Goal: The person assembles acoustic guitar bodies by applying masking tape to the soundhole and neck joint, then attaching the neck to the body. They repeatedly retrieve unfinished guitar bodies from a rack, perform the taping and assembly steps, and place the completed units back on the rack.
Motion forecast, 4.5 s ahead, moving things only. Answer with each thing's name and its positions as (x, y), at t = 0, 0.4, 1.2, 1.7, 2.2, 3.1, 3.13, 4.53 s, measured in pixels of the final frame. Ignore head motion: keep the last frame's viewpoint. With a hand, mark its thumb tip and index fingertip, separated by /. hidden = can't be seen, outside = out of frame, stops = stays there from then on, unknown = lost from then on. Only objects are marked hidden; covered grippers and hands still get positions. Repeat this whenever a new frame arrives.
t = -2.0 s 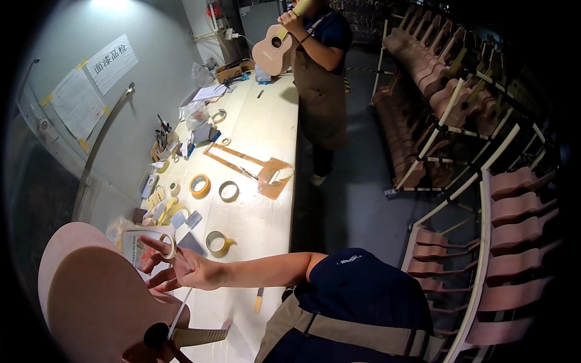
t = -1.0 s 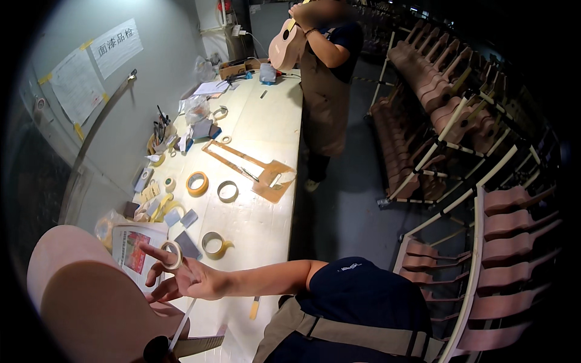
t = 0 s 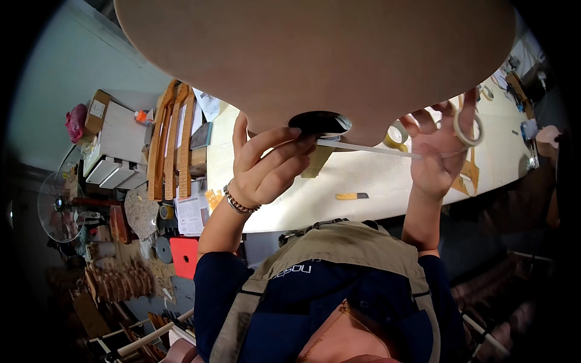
pale wooden ukulele with solid headstock: (316, 86) (325, 97) (321, 95) (283, 49) (221, 110) (296, 172) (293, 173) (294, 178)
small roll of thin masking tape: (468, 127) (498, 141) (500, 136) (453, 136) (295, 152) (369, 195) (367, 194) (427, 188)
left hand: (303, 151)/(304, 155) (316, 159)/(329, 148) (314, 162)/(328, 150) (290, 144)/(297, 135) (226, 152)/(218, 146) (296, 195)/(290, 191) (297, 196)/(291, 191) (300, 204)/(310, 190)
right hand: (427, 146)/(473, 89) (456, 147)/(509, 97) (452, 134)/(510, 91) (384, 143)/(402, 106) (285, 173)/(287, 156) (348, 191)/(365, 171) (351, 189)/(366, 171) (419, 183)/(428, 174)

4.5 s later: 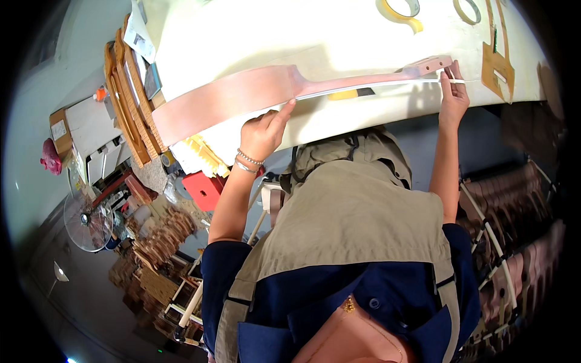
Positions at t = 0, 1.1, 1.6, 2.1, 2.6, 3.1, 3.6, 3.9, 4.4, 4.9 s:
pale wooden ukulele with solid headstock: (263, 89) (246, 95) (224, 93) (230, 86) (238, 87) (230, 85) (213, 88) (225, 171) (299, 331) (299, 337)
small roll of thin masking tape: (456, 82) (449, 81) (439, 92) (463, 74) stops
left hand: (284, 118)/(288, 99) (394, 90)/(405, 75) (397, 79)/(392, 76) (348, 85)/(347, 72) (371, 95)/(368, 74) (270, 95)/(266, 73) (262, 93)/(273, 80) (325, 166)/(319, 131) outside outside
right hand: (444, 74)/(454, 62) (436, 74)/(449, 62) (428, 85)/(442, 78) (453, 77)/(465, 69) (371, 95)/(380, 57) (378, 93)/(386, 57) (406, 68)/(403, 54) (367, 9)/(471, 47) (283, 110)/(253, 92) (265, 162)/(242, 159)

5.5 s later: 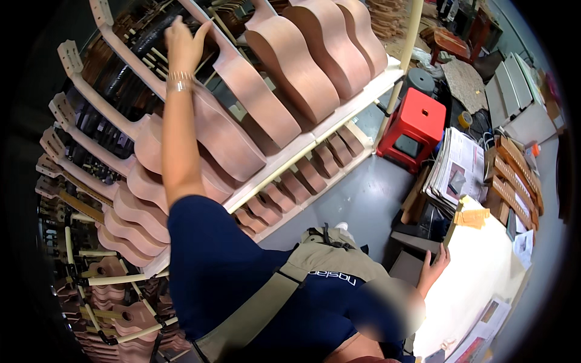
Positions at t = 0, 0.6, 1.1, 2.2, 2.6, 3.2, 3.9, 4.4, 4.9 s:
pinkish wooden ukulele with slotted headstock: (222, 132) (224, 134) (402, 226) (482, 246) (487, 254) (490, 260) (490, 268) (492, 272) (495, 290)
newspaper sheet: (481, 334) (481, 334) (481, 334) (481, 334) (482, 351) (480, 351) (481, 351) (480, 351) hidden
left hand: (206, 24)/(180, 21) (171, 66)/(119, 45) (433, 290)/(460, 289) (459, 337)/(459, 343) (461, 337)/(464, 336) (455, 340)/(457, 337) (453, 340)/(458, 339) (457, 341)/(459, 335) (487, 344)/(484, 343)
right hand: (430, 253)/(443, 245) (420, 270)/(431, 262) (428, 338)/(448, 339) (408, 331)/(417, 334) (408, 330)/(418, 333) (409, 331)/(418, 333) (409, 331)/(418, 333) (409, 332)/(418, 333) (424, 339)/(432, 346)

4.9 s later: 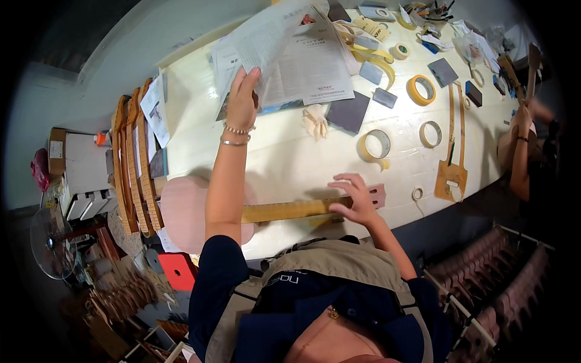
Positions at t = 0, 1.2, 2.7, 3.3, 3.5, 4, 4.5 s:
pinkish wooden ukulele with slotted headstock: (200, 214) (200, 214) (219, 218) (219, 219) (220, 217) (216, 221) (220, 216)
newspaper sheet: (259, 50) (286, 231) (221, 211) (222, 211) (223, 206) (220, 213) (220, 213)
left hand: (262, 72)/(266, 74) (274, 240)/(260, 213) (222, 218)/(219, 207) (219, 219)/(224, 218) (221, 218)/(227, 216) (290, 220)/(291, 216) (290, 226)/(285, 220)
right hand: (331, 203)/(333, 181) (288, 230)/(281, 216) (298, 195)/(303, 195) (297, 196)/(303, 196) (298, 196)/(303, 195) (308, 192)/(309, 191) (322, 185)/(322, 185)

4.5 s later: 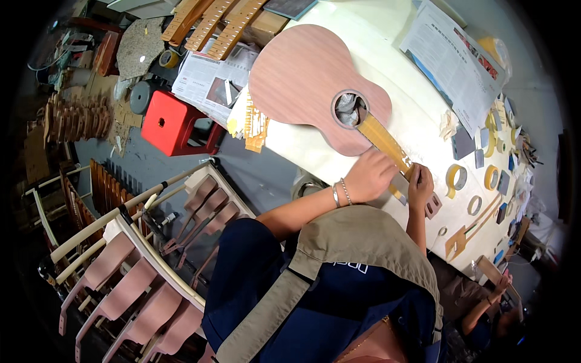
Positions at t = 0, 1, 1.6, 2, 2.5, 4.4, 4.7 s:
pinkish wooden ukulele with slotted headstock: (345, 107) (349, 104) (360, 113) (404, 123) (441, 198) (450, 204) (452, 206)
small roll of thin masking tape: (442, 231) (442, 231) (442, 231) (440, 229) (429, 257) (456, 268) (454, 269)
left hand: (392, 177)/(394, 168) (363, 104)/(338, 112) (389, 156)/(401, 145) (474, 32)/outside (390, 141)/(388, 144) (342, 107)/(338, 107) (339, 108)/(337, 104)
right hand: (418, 168)/(416, 167) (407, 161)/(407, 160) (408, 211)/(413, 211) (434, 225)/(437, 227) (420, 254)/(423, 247) (453, 259)/(463, 268) (451, 259)/(461, 268)

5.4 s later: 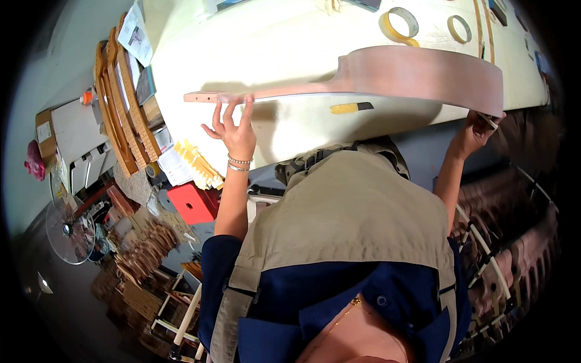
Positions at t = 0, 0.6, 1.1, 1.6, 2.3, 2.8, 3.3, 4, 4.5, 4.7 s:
pinkish wooden ukulele with slotted headstock: (399, 73) (403, 71) (402, 69) (450, 58) (26, 106) (78, 32) hidden outside outside outside
small roll of thin masking tape: (488, 121) (485, 118) (473, 113) (480, 106) hidden hidden hidden hidden hidden hidden
newspaper sheet: hidden hidden hidden hidden (220, 181) (257, 109) (259, 48) (278, 87) (315, 89) (314, 97)
left hand: (243, 114)/(251, 99) (328, 102)/(342, 91) (343, 96)/(363, 96) (424, 82)/(457, 27) (242, 228)/outside (214, 174)/(211, 241) (233, 194)/(244, 226) (232, 211)/(236, 231) (234, 173)/(267, 182) (246, 177)/(267, 190)
right hand: (473, 107)/(500, 112) (469, 105)/(498, 111) (452, 100)/(485, 107) (454, 86)/(490, 99) unknown

